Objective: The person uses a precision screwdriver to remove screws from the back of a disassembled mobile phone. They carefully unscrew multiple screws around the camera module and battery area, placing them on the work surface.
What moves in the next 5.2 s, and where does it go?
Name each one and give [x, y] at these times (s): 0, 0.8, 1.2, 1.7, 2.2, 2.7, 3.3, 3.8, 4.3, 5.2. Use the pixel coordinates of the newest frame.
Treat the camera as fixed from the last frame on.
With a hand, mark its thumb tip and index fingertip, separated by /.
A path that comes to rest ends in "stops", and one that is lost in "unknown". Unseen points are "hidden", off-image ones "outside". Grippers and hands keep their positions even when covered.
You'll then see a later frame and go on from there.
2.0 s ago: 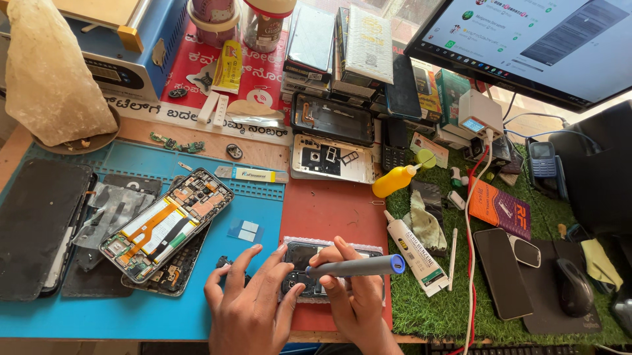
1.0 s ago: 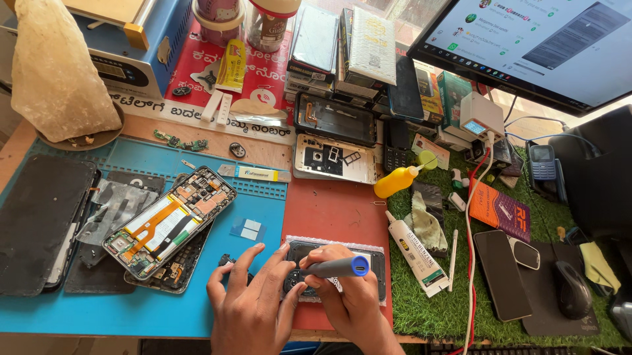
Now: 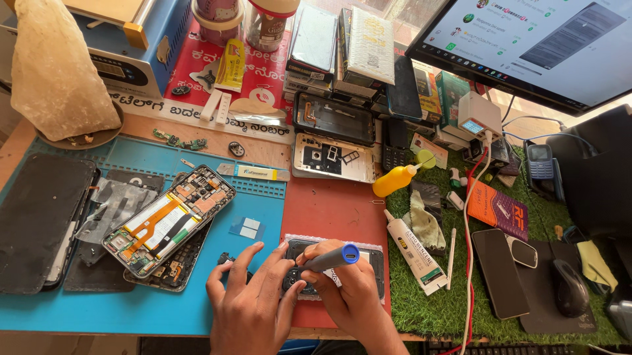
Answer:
grey precision screwdriver with blue cap: [331, 259] [398, 206] [375, 186] [370, 184] [375, 184] [374, 260] [361, 267] [355, 267] [335, 253] [323, 246]
left hand: [299, 284]/[290, 261] [309, 298]/[286, 264] stops
right hand: [305, 272]/[309, 263] [360, 218]/[366, 204] [345, 191]/[353, 179] [342, 190]/[349, 179] [344, 190]/[352, 178] [340, 267]/[349, 235] [328, 274]/[338, 239] [323, 274]/[333, 239] [309, 266]/[311, 253] [303, 264]/[306, 247]

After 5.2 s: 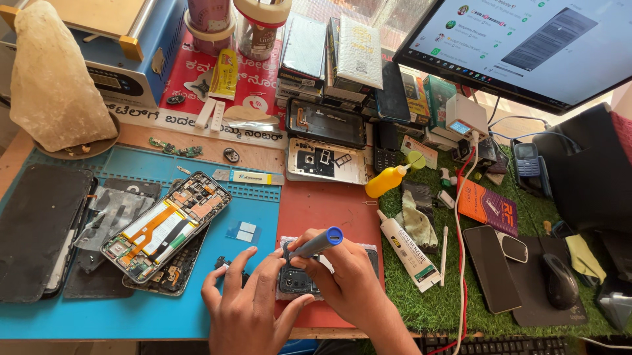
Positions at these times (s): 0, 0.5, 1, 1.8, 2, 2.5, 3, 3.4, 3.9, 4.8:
grey precision screwdriver with blue cap: [317, 245] [316, 241] [363, 191] [375, 197] [390, 223] [375, 274] [373, 275] [378, 274] [398, 271] [384, 287]
left hand: [307, 297]/[279, 254] [307, 297]/[277, 256] [306, 299]/[277, 257] [306, 299]/[278, 259] [307, 298]/[277, 259] [285, 292]/[283, 267] [285, 285]/[282, 269] [287, 283]/[283, 280] [281, 294]/[281, 293] [288, 292]/[289, 282]
right hand: [298, 262]/[301, 246] [300, 262]/[299, 247] [336, 201]/[339, 190] [345, 203]/[350, 188] [361, 231]/[361, 217] [352, 278]/[356, 264] [348, 278]/[352, 265] [355, 278]/[359, 263] [380, 271]/[382, 260] [369, 288]/[369, 275]

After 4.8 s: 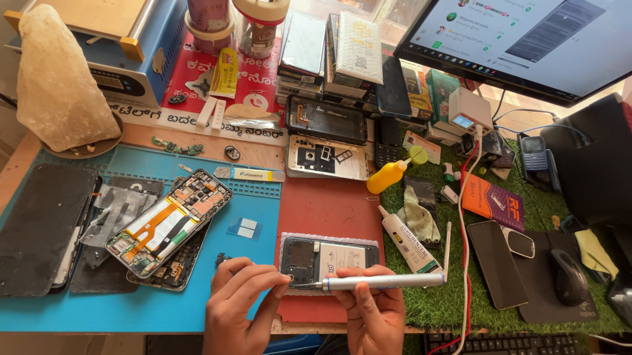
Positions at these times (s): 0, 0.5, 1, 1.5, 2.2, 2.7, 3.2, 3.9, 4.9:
grey precision screwdriver with blue cap: [380, 282] [403, 288] [407, 290] [403, 289] [405, 289] [414, 284] [384, 242] [349, 241] [346, 234]
left hand: [283, 287]/[283, 277] [304, 293]/[308, 282] [308, 290]/[312, 281] [306, 292]/[309, 281] [307, 292]/[309, 281] [310, 292]/[313, 275] [315, 296]/[291, 249] [312, 293]/[287, 243] [312, 294]/[287, 245]
right hand: [365, 283]/[365, 270] [389, 287]/[389, 274] [391, 289]/[393, 275] [387, 289]/[389, 275] [387, 288]/[389, 274] [394, 285]/[395, 269] [353, 252]/[361, 230] [324, 257]/[330, 244] [321, 251]/[326, 238]

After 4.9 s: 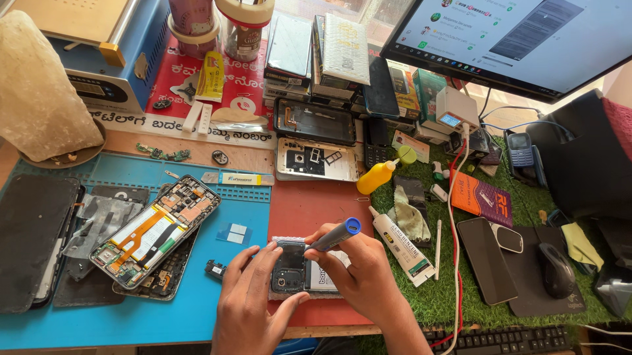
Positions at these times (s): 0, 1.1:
grey precision screwdriver with blue cap: [335, 237] [318, 193]
right hand: [310, 256]/[314, 241] [327, 218]/[332, 203]

